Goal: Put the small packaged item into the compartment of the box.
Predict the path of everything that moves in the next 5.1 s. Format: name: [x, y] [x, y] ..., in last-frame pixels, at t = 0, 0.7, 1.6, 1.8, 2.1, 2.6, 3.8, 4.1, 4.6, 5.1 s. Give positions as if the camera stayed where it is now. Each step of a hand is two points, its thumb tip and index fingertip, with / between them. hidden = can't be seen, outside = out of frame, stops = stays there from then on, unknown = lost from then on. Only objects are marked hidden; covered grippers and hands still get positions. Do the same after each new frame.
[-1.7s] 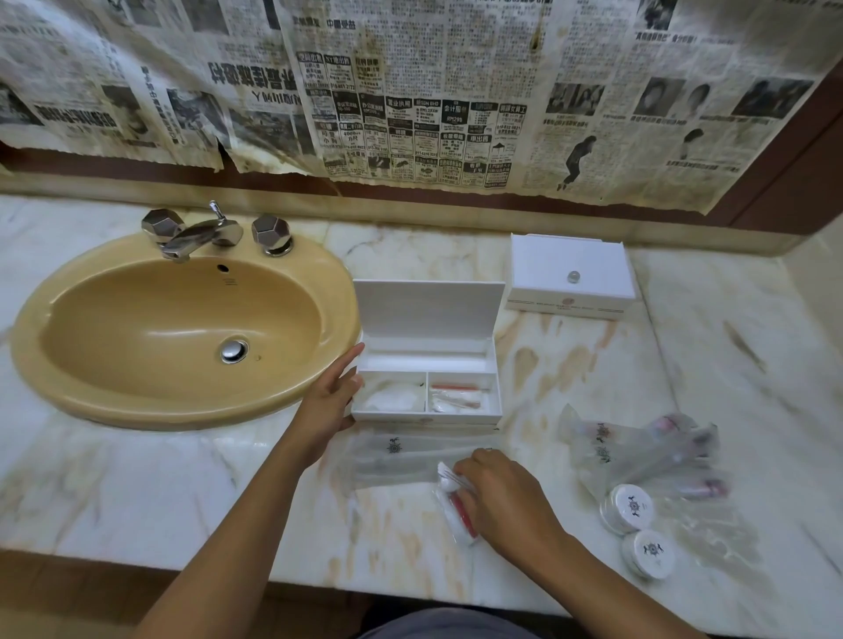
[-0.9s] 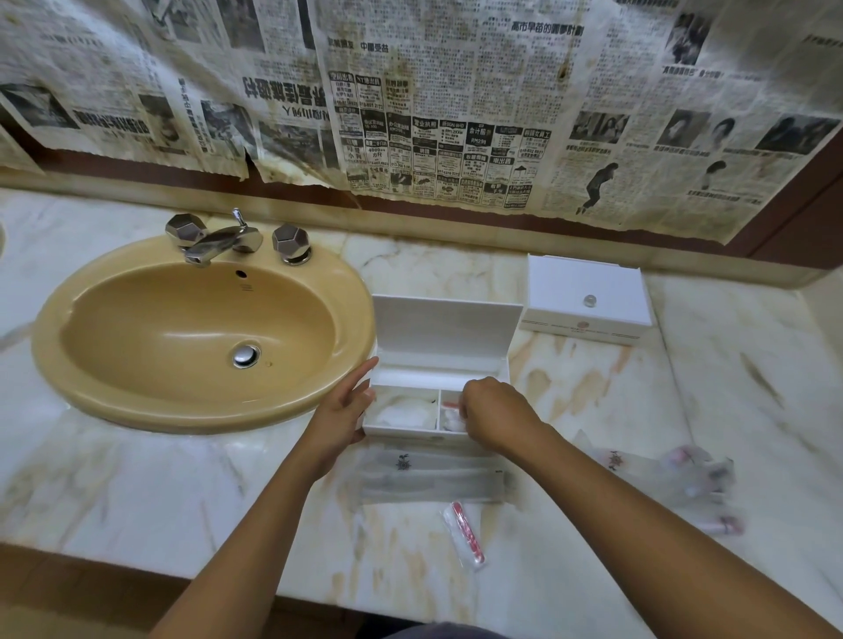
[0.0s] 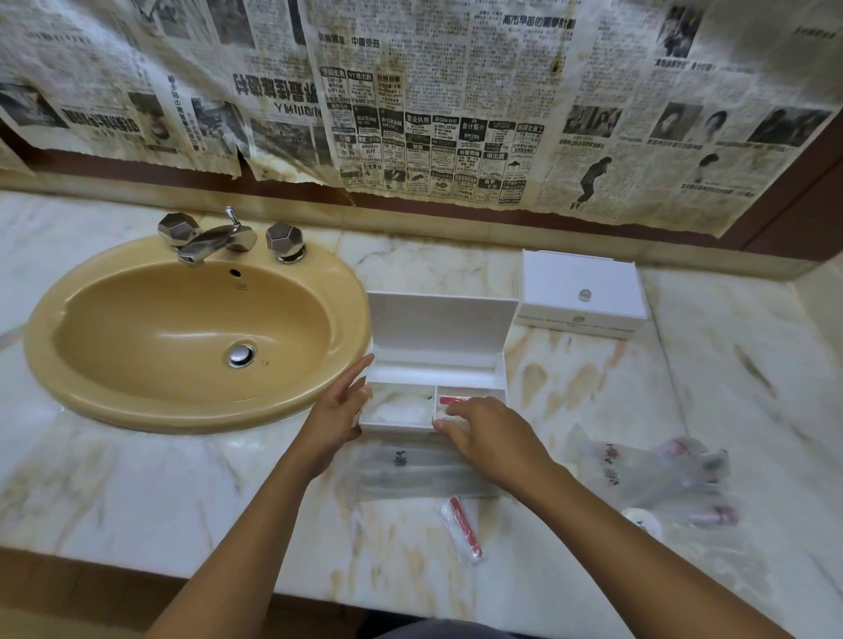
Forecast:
small clear packet with red item: [464, 528] [459, 524] [466, 453] [456, 409] [449, 407] [452, 403] [459, 410] stops
long frosted amenity packet: [421, 484] [421, 484] [421, 484] [421, 484] [421, 484] [421, 484] [413, 503] [423, 445] [421, 360] [412, 367]
right hand: [438, 418]/[442, 411] [452, 526]/[455, 512] [475, 439]/[467, 437] [476, 403]/[465, 408] [481, 417]/[474, 432] [433, 412]/[442, 424] [440, 534]/[440, 536] [459, 469]/[458, 474] [460, 376]/[451, 377] [453, 378]/[446, 390]

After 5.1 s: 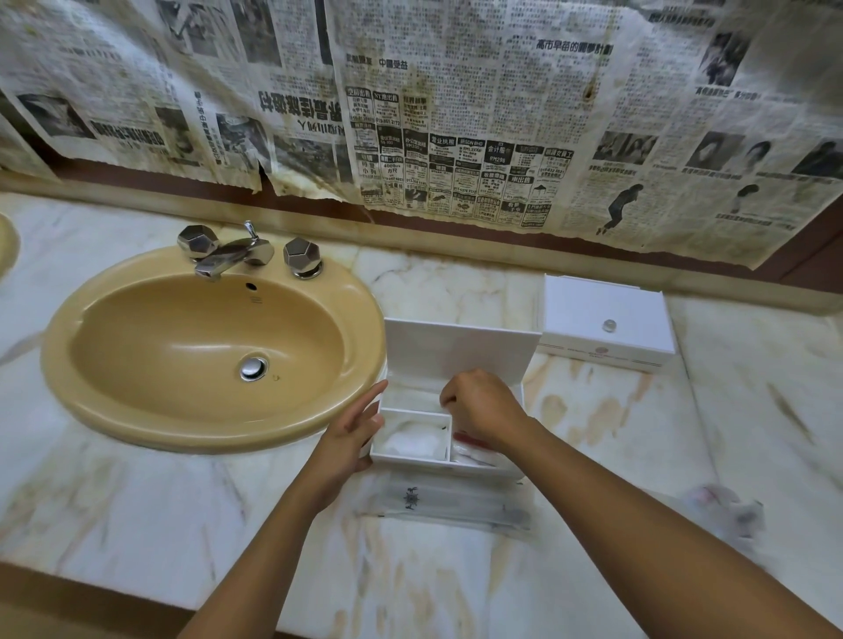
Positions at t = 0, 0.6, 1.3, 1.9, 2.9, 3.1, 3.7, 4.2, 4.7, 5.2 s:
long frosted amenity packet: [428, 398] [441, 396] [448, 405] [448, 405] hidden hidden hidden hidden hidden hidden
long frosted packet with logo: [441, 501] [441, 501] [432, 501] [432, 507] [438, 394] [433, 398] [429, 399] [444, 410] stops
right hand: [469, 409]/[462, 422] [421, 406]/[437, 428] [449, 547]/[444, 505] [465, 545]/[449, 529] [465, 406]/[456, 402] [466, 412]/[457, 412] [421, 400]/[455, 428] [444, 474]/[439, 462] [475, 575]/[457, 546] [465, 543]/[449, 515]

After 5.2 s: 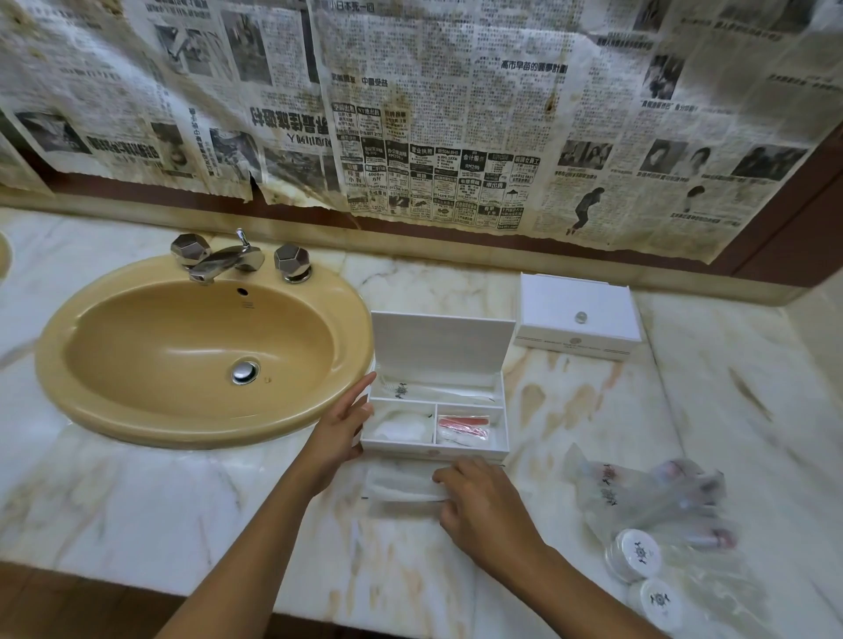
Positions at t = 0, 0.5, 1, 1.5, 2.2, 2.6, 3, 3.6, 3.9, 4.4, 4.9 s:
long frosted amenity packet: [424, 486] [429, 376] [416, 384] [422, 382] [435, 391] [435, 391] [435, 391] hidden hidden hidden hidden
long frosted amenity packet: [415, 468] [415, 468] [415, 468] [415, 468] [422, 473] [437, 505] [437, 509] [419, 349] [414, 370] [417, 370] [439, 366]
right hand: [452, 518]/[436, 493] [460, 391]/[448, 383] [445, 400]/[446, 405] [400, 383]/[422, 420] [416, 507]/[424, 483] [421, 544]/[432, 512] [437, 536]/[436, 522] [426, 363]/[431, 367] [439, 382]/[432, 390] [429, 383]/[430, 383] [373, 391]/[391, 412]

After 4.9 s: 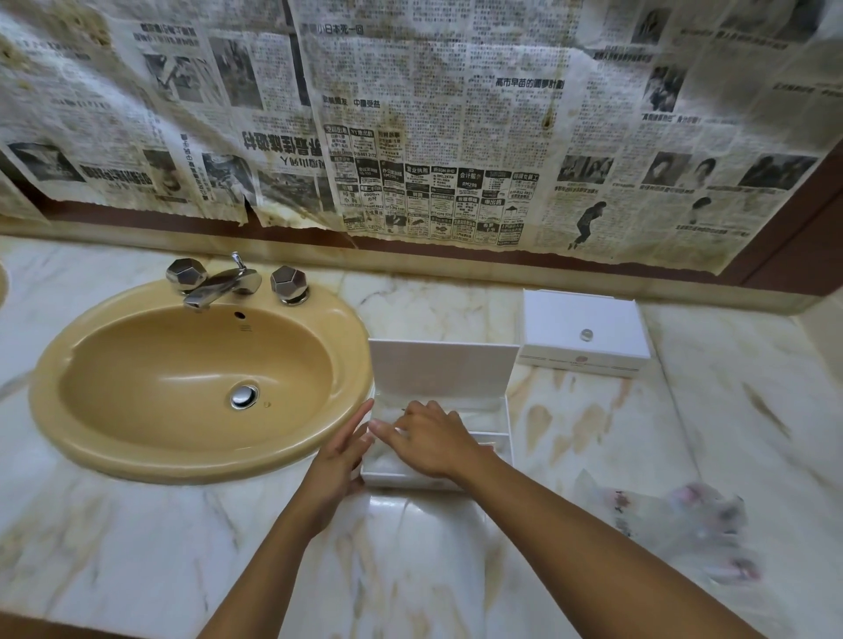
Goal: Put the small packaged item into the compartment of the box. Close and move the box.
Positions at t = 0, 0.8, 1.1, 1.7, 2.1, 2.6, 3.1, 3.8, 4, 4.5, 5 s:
white lidded amenity box: [437, 432] [437, 432] [437, 432] [437, 439] [439, 440] [437, 411] [438, 324] stops
white lidded amenity box: [584, 333] [584, 333] [584, 333] [584, 333] [584, 333] [584, 333] [584, 333] [584, 333] [568, 327] [579, 335] [510, 448]
long frosted amenity packet: [437, 414] [424, 455] [424, 455] hidden hidden hidden hidden hidden hidden hidden hidden
left hand: [374, 427]/[375, 395] [368, 427]/[379, 400] [364, 426]/[377, 403] [369, 422]/[385, 414] [377, 438]/[376, 415] [392, 399]/[393, 374] [400, 313]/[408, 306] [507, 285]/[495, 262] [548, 300]/[530, 282] [560, 304]/[548, 287] [459, 441]/[464, 401]
right hand: [373, 423]/[393, 440] [348, 475]/[382, 475] [410, 384]/[413, 373] [455, 464]/[444, 458] [446, 465]/[451, 439] [473, 392]/[494, 370] [469, 302]/[484, 296] [575, 277]/[591, 269] [614, 294]/[637, 290] [625, 311]/[647, 306] [559, 456]/[575, 418]

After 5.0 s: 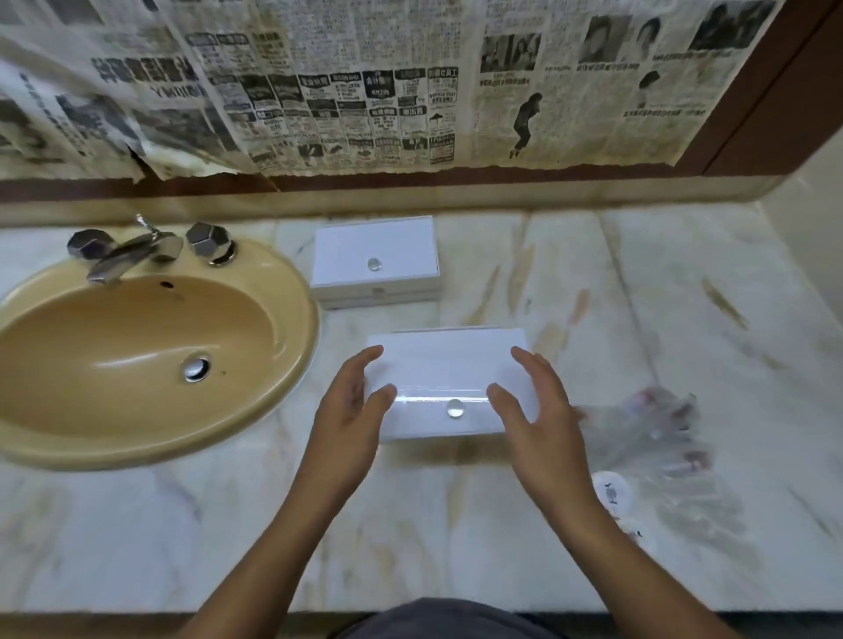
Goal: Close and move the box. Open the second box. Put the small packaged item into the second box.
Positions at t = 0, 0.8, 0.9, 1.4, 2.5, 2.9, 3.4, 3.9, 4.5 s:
white lidded amenity box: [450, 385] [412, 445] [412, 446] [412, 444] [414, 435] stops
frosted toothbrush packet: [652, 435] [652, 435] [652, 435] [652, 435] hidden hidden hidden [635, 432] [522, 370]
left hand: [388, 388]/[388, 345] [349, 456]/[345, 417] [347, 455]/[343, 417] [331, 447]/[334, 417] [328, 427]/[337, 392] [325, 428]/[343, 395] [329, 428]/[345, 396] stops
right hand: [493, 387]/[508, 345] [444, 464]/[453, 418] [443, 469]/[450, 421] [413, 480]/[423, 461] [395, 306]/[402, 315] [489, 284]/[481, 280] [616, 434]/[581, 407] [613, 452]/[595, 446] [524, 375]/[515, 365]

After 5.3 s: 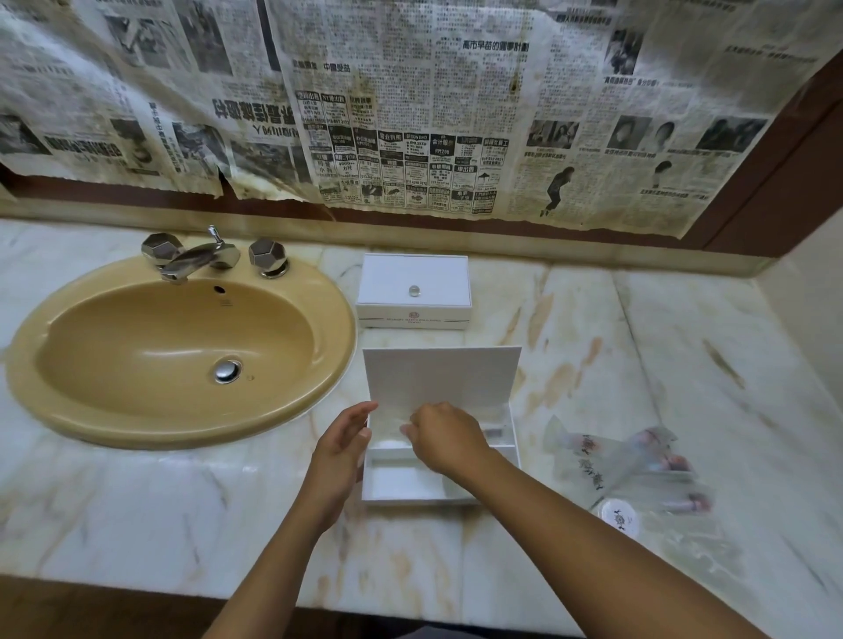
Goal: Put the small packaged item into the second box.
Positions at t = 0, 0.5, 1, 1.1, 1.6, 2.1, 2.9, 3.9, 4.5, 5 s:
frosted toothbrush packet: [626, 461] [626, 461] [625, 462] [625, 462] [624, 463] [557, 381] [444, 426] [449, 426] [443, 430] [443, 430]
right hand: [404, 423]/[418, 433] [396, 434]/[407, 437] [581, 428]/[561, 413] [607, 449]/[579, 431] [616, 466]/[603, 472] [544, 380]/[537, 376] [421, 425]/[418, 428] [369, 448]/[394, 455] [513, 400]/[509, 398] [566, 433]/[550, 407]

